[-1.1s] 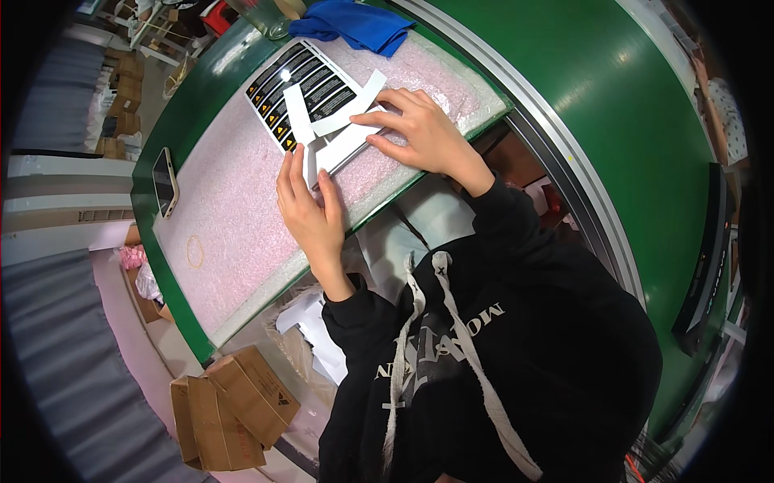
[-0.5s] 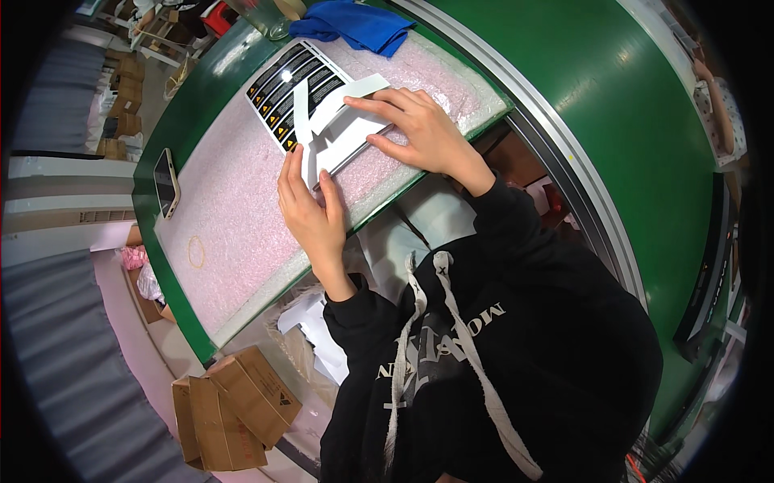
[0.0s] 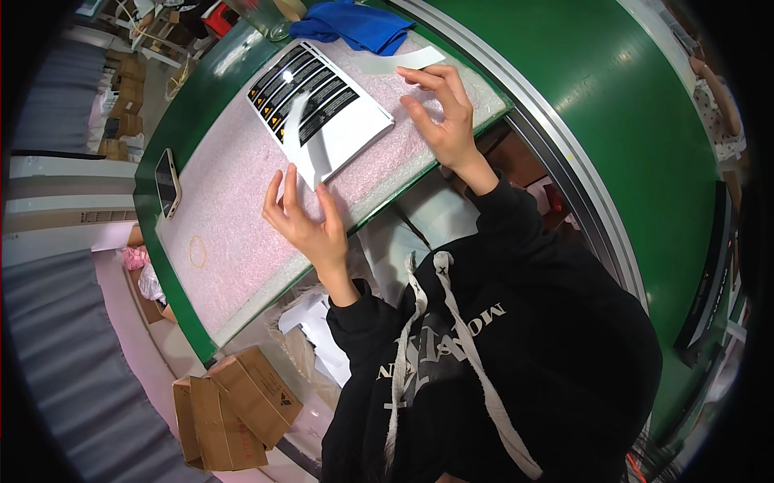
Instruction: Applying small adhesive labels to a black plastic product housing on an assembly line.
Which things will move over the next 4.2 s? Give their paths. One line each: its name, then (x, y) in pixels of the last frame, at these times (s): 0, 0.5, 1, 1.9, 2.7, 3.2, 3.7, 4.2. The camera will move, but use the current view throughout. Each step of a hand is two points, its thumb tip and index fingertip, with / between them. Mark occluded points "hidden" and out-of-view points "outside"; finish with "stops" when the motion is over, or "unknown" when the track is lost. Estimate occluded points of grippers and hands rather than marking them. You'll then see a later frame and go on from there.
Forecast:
black plastic housing: hidden outside outside hidden (277, 125) (323, 124) (286, 168) (303, 156)
black warning label with white back: (399, 63) (383, 75) outside hidden (218, 163) outside (390, 108) (389, 125)
black warning label with white back: (293, 135) (284, 136) (277, 129) hidden (164, 261) (161, 230) (165, 210) (168, 218)
left hand: (316, 187)/(286, 169) (330, 183)/(289, 160) (331, 184)/(288, 160) (318, 204)/(253, 210) (246, 214)/(181, 239) (266, 185)/(182, 216) (314, 195)/(190, 197) (315, 189)/(193, 205)
right hand: (406, 101)/(404, 72) (400, 106)/(388, 80) outside unknown

